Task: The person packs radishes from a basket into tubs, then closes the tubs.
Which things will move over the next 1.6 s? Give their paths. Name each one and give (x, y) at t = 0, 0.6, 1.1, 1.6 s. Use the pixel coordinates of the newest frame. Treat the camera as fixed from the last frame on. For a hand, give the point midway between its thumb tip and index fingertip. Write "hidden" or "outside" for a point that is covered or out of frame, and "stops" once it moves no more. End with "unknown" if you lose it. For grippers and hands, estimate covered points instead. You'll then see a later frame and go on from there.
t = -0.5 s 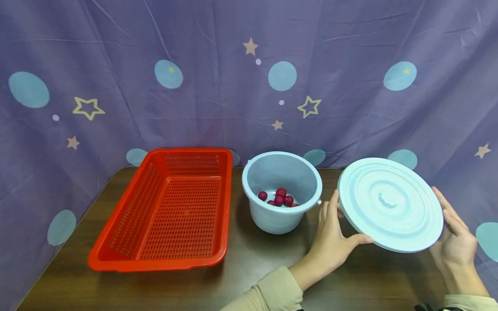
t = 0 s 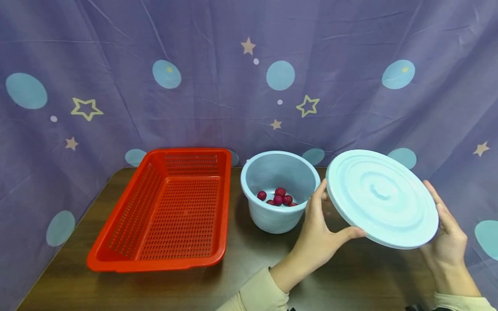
light blue round lid: (381, 198) (347, 186) (302, 174) (283, 175)
left hand: (338, 203) (298, 187) (255, 177) (238, 176)
right hand: (425, 195) (392, 185) (345, 175) (321, 178)

